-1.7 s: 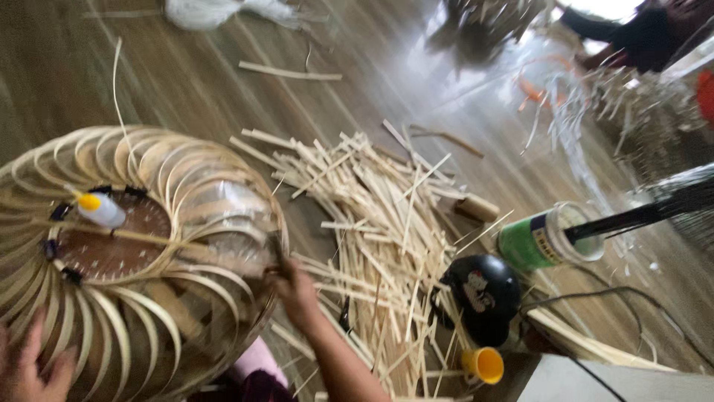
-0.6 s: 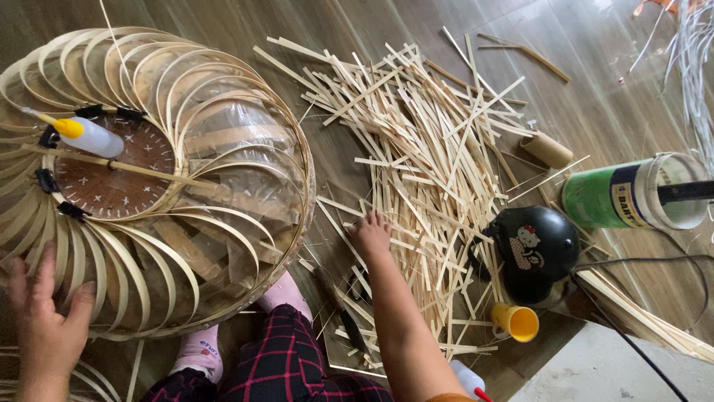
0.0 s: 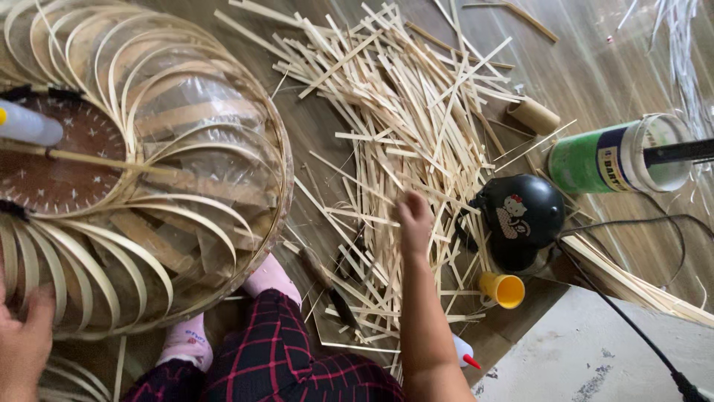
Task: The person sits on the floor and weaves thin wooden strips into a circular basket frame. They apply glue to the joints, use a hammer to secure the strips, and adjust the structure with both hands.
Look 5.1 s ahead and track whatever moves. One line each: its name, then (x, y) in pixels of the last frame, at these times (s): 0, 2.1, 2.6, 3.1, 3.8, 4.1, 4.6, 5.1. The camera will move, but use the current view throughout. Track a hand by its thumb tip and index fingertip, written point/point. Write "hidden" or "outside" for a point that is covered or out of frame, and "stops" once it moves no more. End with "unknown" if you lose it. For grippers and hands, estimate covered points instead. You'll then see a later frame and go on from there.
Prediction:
pair of thin bamboo strips: (396, 184) (461, 249) (475, 238) (453, 228) (228, 322) (226, 317) (218, 293) (217, 276)
right hand: (397, 202)/(398, 196) (463, 272)/(466, 274) (473, 252)/(473, 256) (444, 242)/(439, 248) (329, 267)/(316, 257) (362, 249)/(374, 224) (254, 281)/(243, 285) (256, 277)/(252, 265)

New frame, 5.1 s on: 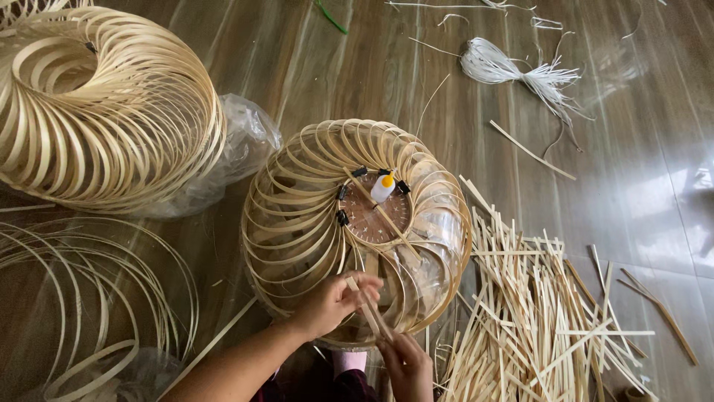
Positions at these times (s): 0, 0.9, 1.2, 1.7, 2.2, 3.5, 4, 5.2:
glue bottle with yellow cap: (383, 188) (383, 188) (383, 188) (383, 188) (383, 188) (383, 188) (439, 226) (404, 269)
pair of thin bamboo strips: (377, 322) (400, 289) (400, 288) (401, 289) (400, 293) (394, 288) (405, 295) (390, 288)
left hand: (368, 294)/(377, 282) (361, 293)/(370, 264) (362, 294)/(370, 265) (363, 294)/(367, 262) (364, 295)/(368, 263) (375, 293)/(376, 254) stops
right hand: (385, 343)/(385, 332) (405, 302)/(408, 291) (405, 303)/(407, 293) (416, 301)/(415, 285) (416, 295)/(416, 289) (391, 231)/(413, 211) (421, 235)/(435, 221) (390, 270)/(406, 256)

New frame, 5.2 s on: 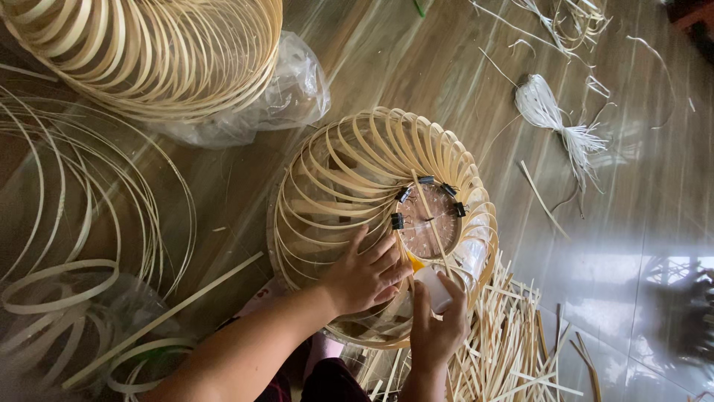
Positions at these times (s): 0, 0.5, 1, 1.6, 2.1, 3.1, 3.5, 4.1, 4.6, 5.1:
round bamboo basket frame on a mold: (382, 227) (382, 227) (382, 227) (382, 227) (382, 227) (382, 227) (382, 227) (382, 227) (386, 223) (409, 207)
glue bottle with yellow cap: (432, 286) (440, 295) (437, 292) (474, 252) (449, 203) (460, 195) stops
pair of thin bamboo strips: (413, 299) (418, 299) (417, 298) (424, 305) (416, 295) (412, 293) (414, 298) (419, 300) (493, 317) (493, 317)
black binder clip: (460, 209) (460, 209) (460, 209) (460, 209) (443, 221) (409, 246) (405, 245) (435, 243) stops
left hand: (397, 293)/(410, 264) (397, 294)/(413, 264) (397, 292)/(413, 263) (395, 290)/(416, 261) (394, 289)/(413, 262) (395, 287)/(414, 261) (393, 286)/(414, 260) (393, 287)/(412, 259) (394, 283)/(416, 261) (414, 306)/(441, 274)
right hand: (423, 284)/(443, 276) (436, 292)/(449, 288) (433, 291)/(448, 286) (456, 249)/(463, 236) (431, 208)/(462, 198) (420, 249)/(422, 241) (415, 245)/(416, 237) (431, 292)/(435, 285) (351, 351)/(347, 342) (396, 341)/(390, 333)

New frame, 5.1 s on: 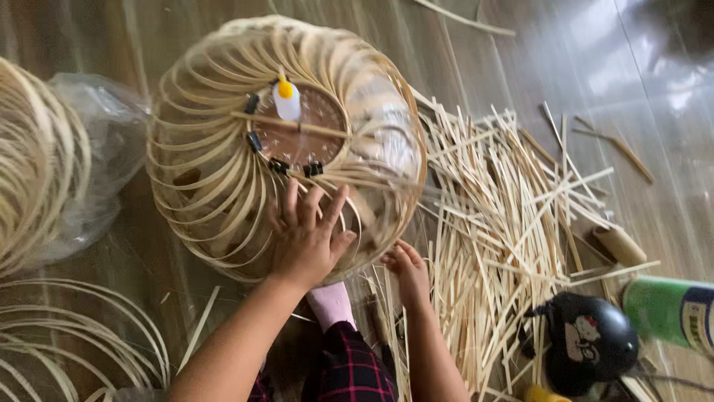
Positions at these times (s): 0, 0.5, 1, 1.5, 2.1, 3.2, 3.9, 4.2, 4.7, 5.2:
round bamboo basket frame on a mold: (287, 151) (302, 150) (276, 161) stops
wooden-handled knife: (380, 318) (403, 318) (396, 327) (364, 329) (338, 289) (283, 345) (255, 313) (250, 308) (309, 329) (411, 303)
pair of thin bamboo strips: (407, 199) (407, 199) (407, 199) (407, 199) (407, 199) (408, 204) (359, 218) (358, 215) (361, 208) (413, 180)
left hand: (351, 237)/(342, 193) (335, 238)/(328, 195) (303, 250)/(291, 206) (303, 249)/(290, 208) (300, 249)/(287, 210) (333, 312)/(347, 306) (298, 259)/(302, 251) (294, 254)/(297, 246) (349, 292)/(364, 291) (330, 280)/(323, 238)
right hand: (393, 259)/(386, 255) (395, 318)/(406, 311) (370, 318)/(370, 301) (347, 315)/(346, 302) (327, 286)/(329, 278) (437, 271)/(439, 248) (331, 285)/(333, 281) (333, 280)/(335, 281) (337, 274)/(332, 265) (391, 279)/(384, 280)

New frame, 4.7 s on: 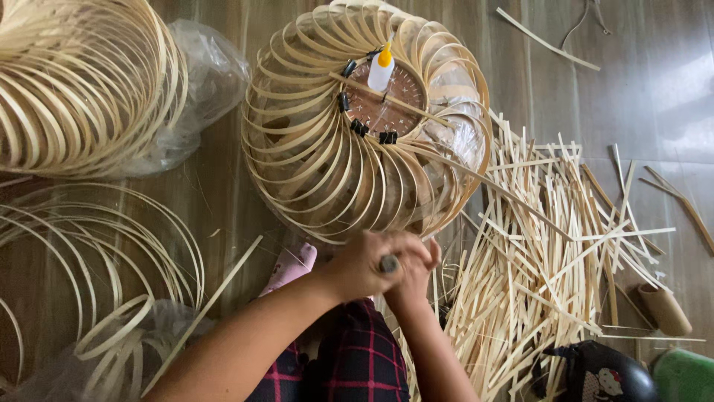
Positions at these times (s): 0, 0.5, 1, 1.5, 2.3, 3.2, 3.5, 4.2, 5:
wooden-handled knife: (386, 265) (462, 288) (443, 281) (433, 275) (442, 284) (420, 270) (410, 268) (425, 308) (392, 248)
pair of thin bamboo strips: (424, 195) (484, 180) (484, 180) (484, 180) (484, 180) (484, 180) (484, 180) (472, 188) (409, 198)
left hand: (410, 256)/(424, 260) (392, 244)/(395, 204) (369, 237)/(377, 216) (363, 233)/(372, 215) (355, 228)/(363, 211) (350, 226)/(359, 207) (367, 241)/(378, 218) (438, 309)/(447, 315) (406, 217)/(413, 212)
right hand: (383, 252)/(381, 242) (438, 268)/(430, 267) (414, 273)/(417, 264) (405, 264)/(407, 259) (421, 272)/(421, 265) (391, 266)/(396, 260) (384, 260)/(389, 253) (499, 234)/(521, 225) (405, 250)/(410, 248)

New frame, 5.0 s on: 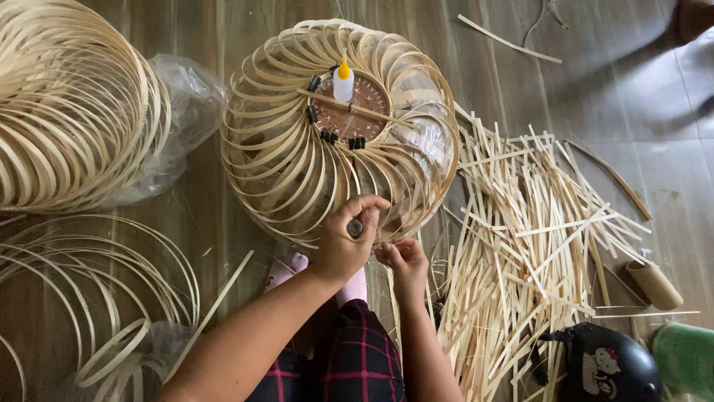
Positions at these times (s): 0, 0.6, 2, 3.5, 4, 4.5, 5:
round bamboo basket frame on a mold: (340, 134) (340, 134) (340, 134) (340, 154) (352, 147) (343, 141) (329, 142)
wooden-handled knife: (355, 228) (404, 299) (422, 297) (424, 295) stops
pair of thin bamboo strips: (385, 195) (392, 190) (416, 178) stops
left hand: (378, 209)/(385, 203) (415, 295)/(429, 297) (341, 283)/(358, 246) (357, 254)/(364, 214) (344, 255)/(362, 208) (325, 243)/(332, 197) (292, 213)/(274, 170)
right hand: (388, 246)/(393, 244) (384, 248)/(388, 243) (411, 305)/(416, 305) (451, 222)/(448, 219) (441, 224)/(433, 222) (432, 213)/(422, 209) (418, 267)/(423, 259)

